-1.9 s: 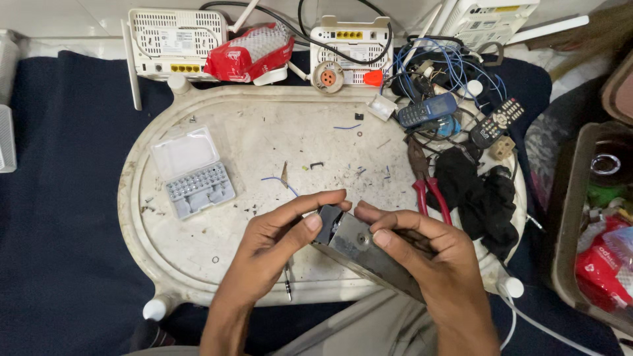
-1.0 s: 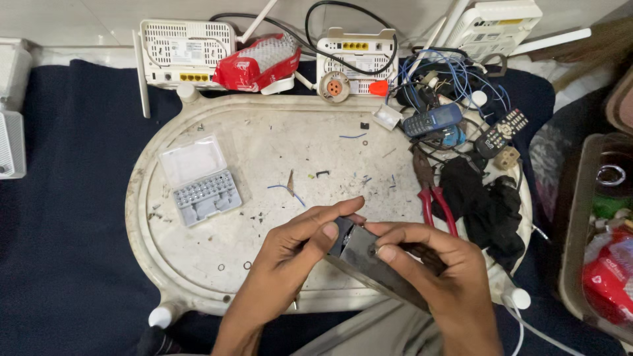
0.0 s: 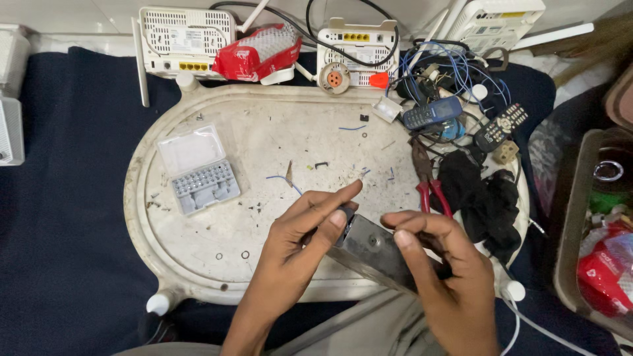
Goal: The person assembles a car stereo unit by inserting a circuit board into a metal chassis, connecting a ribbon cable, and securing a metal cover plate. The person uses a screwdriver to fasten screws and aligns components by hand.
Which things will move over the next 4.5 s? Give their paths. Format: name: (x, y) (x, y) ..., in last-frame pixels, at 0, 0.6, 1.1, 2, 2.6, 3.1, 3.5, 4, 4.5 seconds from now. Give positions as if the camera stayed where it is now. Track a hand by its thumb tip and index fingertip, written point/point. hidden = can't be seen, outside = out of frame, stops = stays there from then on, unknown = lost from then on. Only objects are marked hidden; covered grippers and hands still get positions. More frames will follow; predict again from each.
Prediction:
car stereo unit with metal chassis and black faceplate: (374, 248) (382, 248) (390, 252) (385, 257) (383, 257) (379, 252) (376, 250) stops
left hand: (341, 218)/(356, 187) (371, 249)/(368, 186) (386, 281)/(376, 187) (382, 284)/(385, 209) (376, 280)/(379, 205) (374, 279)/(376, 201) (372, 275)/(372, 200) (370, 272)/(368, 196) (371, 271)/(359, 183)
right hand: (404, 238)/(400, 227) (415, 234)/(418, 221) (418, 235)/(414, 222) (405, 251)/(403, 235) (389, 255)/(398, 238) (395, 253)/(397, 235) (387, 248)/(391, 232) (386, 246)/(390, 228) (386, 244)/(391, 226)

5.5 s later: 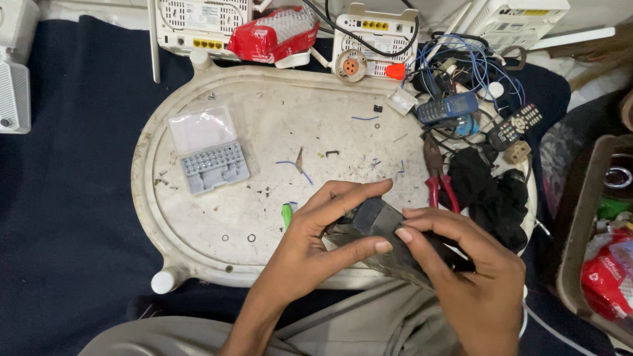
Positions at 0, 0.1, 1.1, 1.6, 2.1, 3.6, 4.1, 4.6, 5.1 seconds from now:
left hand: (383, 253)/(387, 188) (382, 252)/(385, 186) (343, 206)/(353, 175) (347, 217)/(357, 182) (347, 222)/(358, 183) (354, 225)/(362, 185) (353, 229)/(364, 188) stops
right hand: (408, 233)/(413, 217) (405, 232)/(413, 218) (386, 248)/(406, 206) (382, 251)/(405, 205) (379, 250)/(402, 202) (399, 245)/(407, 225) (414, 232)/(411, 220) (411, 234)/(410, 220) (407, 241)/(411, 226)

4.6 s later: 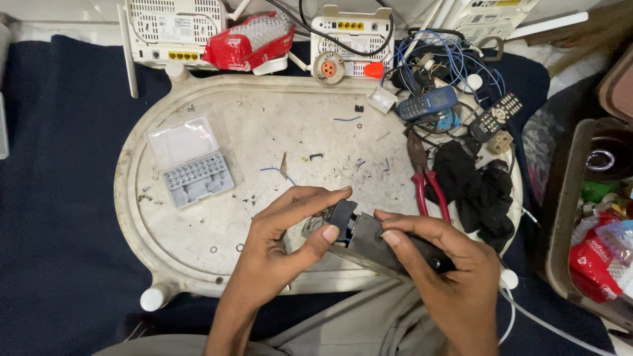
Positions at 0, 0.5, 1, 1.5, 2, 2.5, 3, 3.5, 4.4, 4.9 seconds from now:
car stereo unit with metal chassis and black faceplate: (374, 243) (373, 244) (369, 242) (372, 243) (387, 251) (390, 246) (398, 247) (401, 244) (394, 239) (394, 238)
left hand: (335, 235)/(344, 194) (335, 237)/(345, 195) (335, 237)/(345, 195) (340, 238)/(347, 194) (352, 247)/(361, 203) (359, 255)/(365, 201) (371, 256)/(376, 201) (370, 249)/(381, 198) (364, 242)/(373, 185) (369, 242)/(376, 187)
right hand: (393, 235)/(392, 221) (389, 243)/(393, 227) (383, 240)/(390, 226) (387, 239)/(393, 223) (389, 270)/(408, 234) (393, 264)/(415, 231) (399, 264)/(424, 233) (400, 259)/(428, 230) (395, 254)/(418, 226) (397, 253)/(421, 225)

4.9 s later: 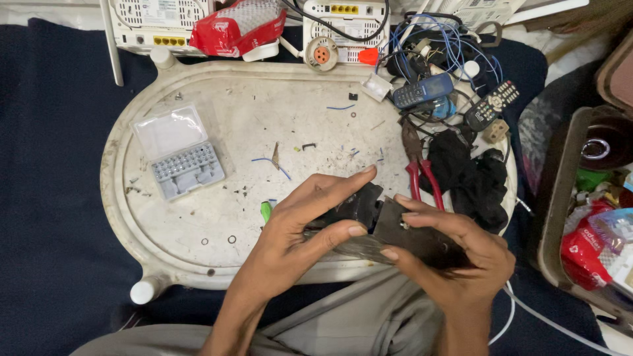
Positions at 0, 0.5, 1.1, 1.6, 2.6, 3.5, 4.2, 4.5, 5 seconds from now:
car stereo unit with metal chassis and black faceplate: (386, 227) (389, 227) (382, 226) (376, 224) (369, 224) (365, 225) (363, 221) (365, 225) (365, 228)
left hand: (361, 232)/(368, 176) (358, 232)/(367, 178) (371, 254)/(368, 178) (355, 246)/(355, 177) (339, 216)/(349, 178) (339, 216)/(344, 174) (357, 232)/(340, 173) (351, 223)/(338, 173) (350, 220)/(339, 173)
right hand: (389, 243)/(413, 214) (390, 244)/(414, 214) (386, 242)/(406, 213) (370, 248)/(401, 193) (355, 244)/(375, 188) (350, 245)/(377, 199) (351, 246)/(377, 194) (354, 250)/(386, 199) (380, 243)/(390, 220)

